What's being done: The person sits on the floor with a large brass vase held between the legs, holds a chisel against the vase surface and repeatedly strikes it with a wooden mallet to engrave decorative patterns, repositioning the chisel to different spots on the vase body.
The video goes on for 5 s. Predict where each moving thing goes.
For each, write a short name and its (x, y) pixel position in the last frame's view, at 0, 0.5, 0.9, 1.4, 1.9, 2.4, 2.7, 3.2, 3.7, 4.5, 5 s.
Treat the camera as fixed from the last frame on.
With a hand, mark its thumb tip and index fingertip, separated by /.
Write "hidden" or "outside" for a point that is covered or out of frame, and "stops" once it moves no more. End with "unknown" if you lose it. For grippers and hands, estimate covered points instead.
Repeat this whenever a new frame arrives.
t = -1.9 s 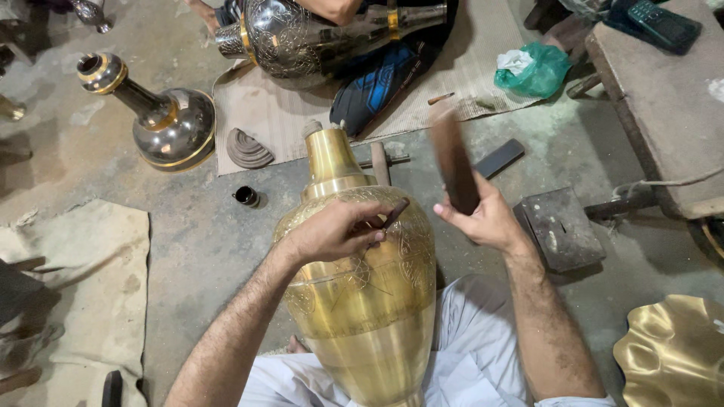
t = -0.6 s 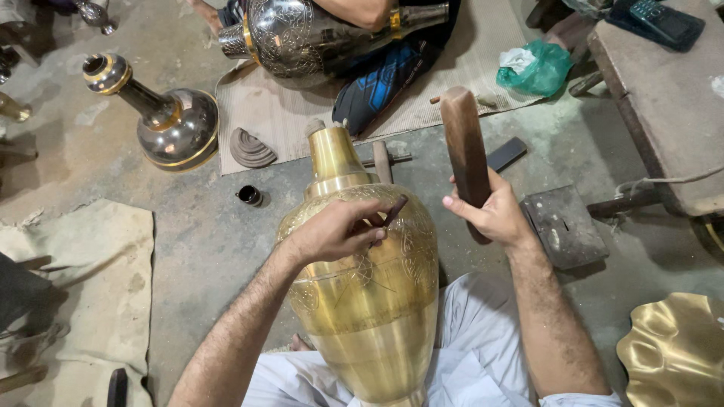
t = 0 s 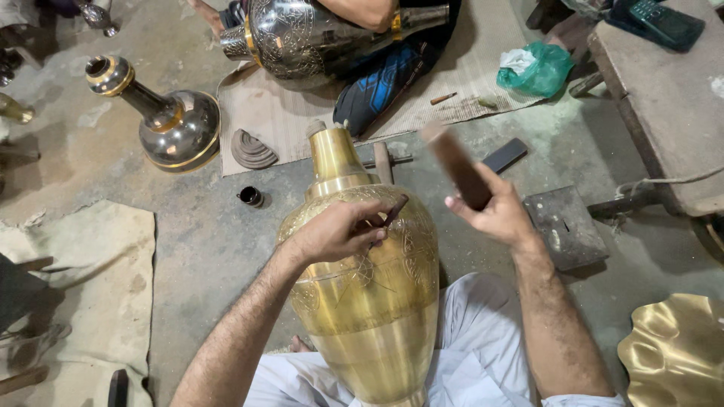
wooden mallet stick: (458, 167) (464, 175) (469, 161) (435, 193) (430, 195) (433, 192) (470, 176) (461, 173) (470, 218) (447, 227) (426, 221)
small metal chisel: (394, 211) (394, 216) (392, 216) (393, 217) (392, 220) (392, 220) (392, 220) (390, 222) (333, 243) (378, 246) (387, 246)
left hand: (382, 236)/(392, 209) (382, 239)/(391, 216) (381, 239)/(389, 215) (382, 240)/(393, 214) (380, 243)/(391, 220) (378, 243)/(389, 220) (379, 244)/(389, 222) (378, 245)/(383, 225) (336, 266)/(340, 245) (372, 267)/(382, 240) (376, 266)/(383, 247)
right hand: (441, 199)/(448, 169) (445, 205)/(453, 182) (444, 204)/(453, 180) (450, 217)/(449, 198) (445, 219)/(447, 199) (452, 215)/(449, 197) (446, 206)/(455, 195) (440, 210)/(449, 186) (445, 255)/(456, 235) (466, 258)/(475, 234) (462, 246)/(455, 222)

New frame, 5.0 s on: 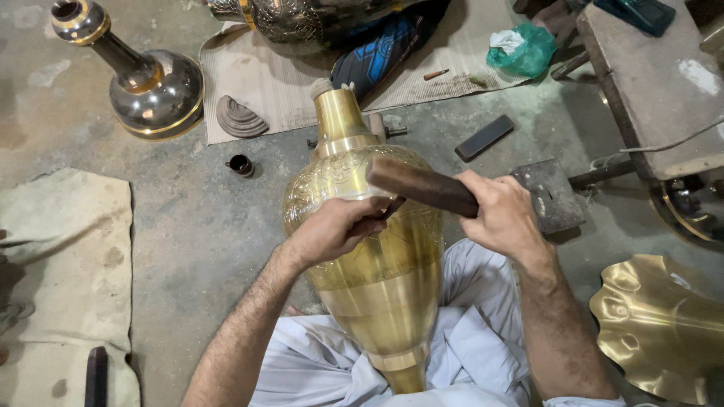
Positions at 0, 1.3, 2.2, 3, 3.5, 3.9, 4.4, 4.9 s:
wooden mallet stick: (425, 188) (474, 165) (496, 167) (487, 170) (476, 176) (427, 199) (427, 198) (429, 193)
small metal chisel: (391, 209) (389, 212) (323, 181) (387, 214) (388, 216) (385, 221) stops
left hand: (381, 229)/(387, 210) (379, 233)/(387, 214) (327, 202)/(329, 175) (378, 235)/(387, 211) (378, 237)/(385, 217) (377, 237)/(386, 217) (374, 239)/(384, 220) (370, 243)/(382, 221)
right hand: (458, 212)/(454, 188) (450, 196)/(461, 180) (469, 204)/(481, 185) (463, 208)/(476, 189) (455, 206)/(467, 185) (461, 217)/(451, 190) (457, 210)/(449, 187) (448, 211)/(448, 185)

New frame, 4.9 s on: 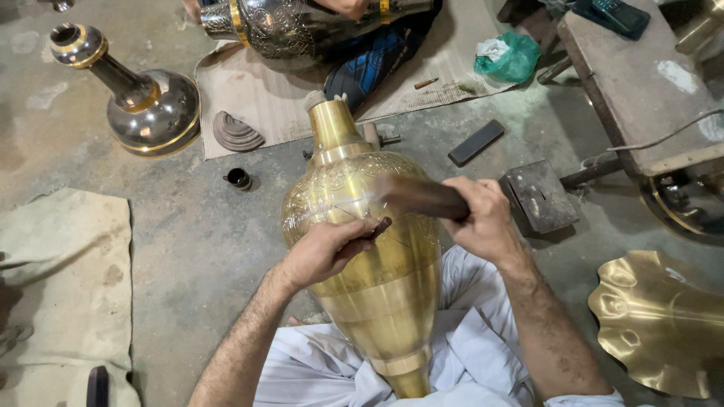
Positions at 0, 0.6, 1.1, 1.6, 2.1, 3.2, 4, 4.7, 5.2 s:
wooden mallet stick: (424, 198) (440, 185) (418, 204) (401, 220) (400, 222) (298, 84) (283, 147) (287, 153) (230, 120)
small metal chisel: (379, 228) (376, 230) (374, 236) hidden hidden (297, 199) stops
left hand: (369, 249)/(379, 227) (366, 251)/(377, 227) (364, 254)/(375, 232) (363, 255)/(371, 240) (362, 257)/(369, 244) (312, 205)/(301, 192) (317, 206)/(307, 194) (320, 205)/(310, 194) (315, 204)/(304, 190)
right hand: (444, 214)/(443, 190) (431, 214)/(442, 193) (434, 222)/(433, 192) (445, 224)/(427, 196) (438, 226)/(421, 198) (348, 115)/(341, 83) (327, 130)/(310, 125) (331, 137)/(307, 130) (294, 116)/(259, 97)

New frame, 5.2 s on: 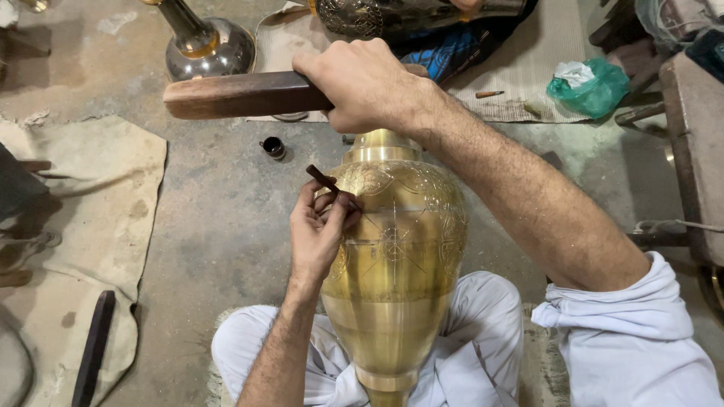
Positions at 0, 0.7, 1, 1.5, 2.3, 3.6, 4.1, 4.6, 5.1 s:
wooden mallet stick: (277, 94) (327, 141) (311, 131) (306, 127) (327, 144) (294, 114) (300, 116) (299, 120) (297, 125)
small metal chisel: (328, 184) (332, 183) (332, 181) (332, 181) (335, 180) (340, 183) stops
left hand: (342, 197)/(334, 180) (348, 196)/(342, 182) (349, 195)/(342, 180) (347, 194)/(342, 178) (351, 195)/(346, 178) (356, 198)/(350, 180) stops
right hand: (343, 103)/(312, 77) (377, 133)/(355, 125) (360, 128)/(337, 119) (355, 128)/(332, 114) (372, 140)/(348, 128) (352, 122)/(325, 100) (357, 121)/(331, 97) (361, 129)/(332, 104) (360, 131)/(334, 110)

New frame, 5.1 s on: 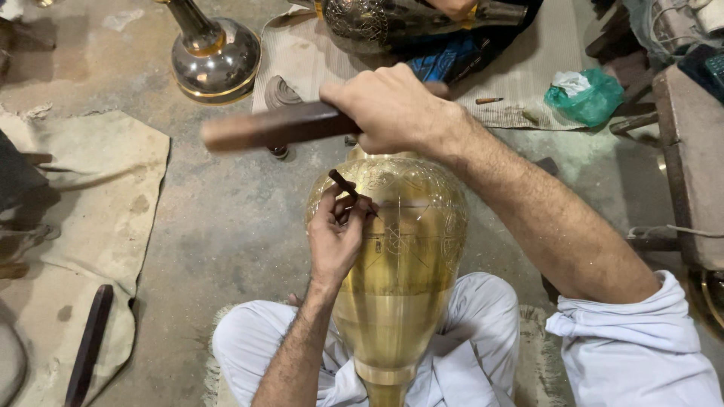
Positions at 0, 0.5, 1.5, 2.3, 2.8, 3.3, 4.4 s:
wooden mallet stick: (303, 123) (346, 150) (339, 147) (318, 124) (333, 145) (355, 159) (331, 145)
small metal chisel: (346, 187) (348, 189) (351, 190) (351, 191) (352, 193) (355, 196) (359, 201)
left hand: (360, 203)/(349, 181) (361, 206)/(354, 187) (363, 205)/(356, 187) (361, 209)/(351, 188) (364, 210)/(354, 189) (365, 209)/(361, 199) (370, 218)/(360, 197)
right hand: (364, 132)/(339, 110) (388, 141)/(364, 126) (387, 140)/(364, 130) (371, 135)/(352, 108) (389, 141)/(371, 122) (393, 144)/(381, 135) (386, 144)/(370, 128)

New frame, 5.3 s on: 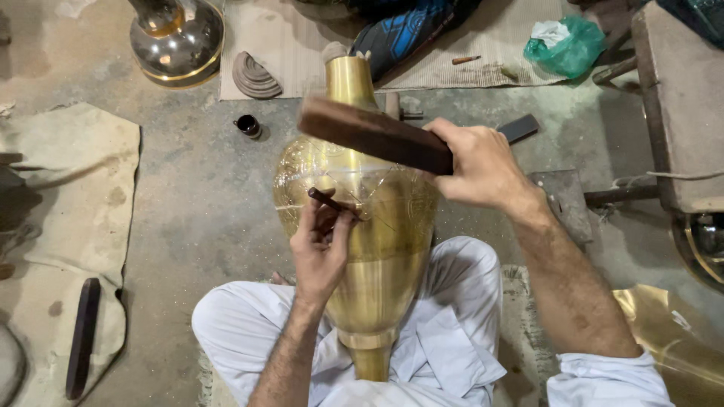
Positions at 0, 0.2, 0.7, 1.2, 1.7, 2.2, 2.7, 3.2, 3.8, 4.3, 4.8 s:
wooden mallet stick: (379, 136) (399, 170) (421, 162) (358, 163) (352, 169) (347, 171) (329, 168) (334, 165) (350, 174) stops
small metal chisel: (327, 200) (343, 201) (340, 199) (341, 199) (344, 199) (343, 201) (341, 199) (341, 199) (346, 203) stops
left hand: (346, 217)/(331, 191) (358, 212)/(347, 191) (351, 209)/(336, 186) (350, 209)/(334, 186) (353, 209)/(342, 188) (355, 210)/(342, 199) (355, 209)/(344, 193) (354, 209)/(338, 189) (354, 212)/(341, 191) (358, 212)/(343, 200) (359, 215)/(346, 197)
right hand: (425, 174)/(421, 137) (436, 208)/(438, 172) (471, 174)/(460, 150) (397, 160)/(400, 134) (406, 161)/(388, 136) (400, 161)/(383, 141) (397, 165)/(380, 142) (411, 174)/(392, 144) (394, 164)/(395, 147) (410, 162)/(390, 143) (411, 165)/(390, 144)

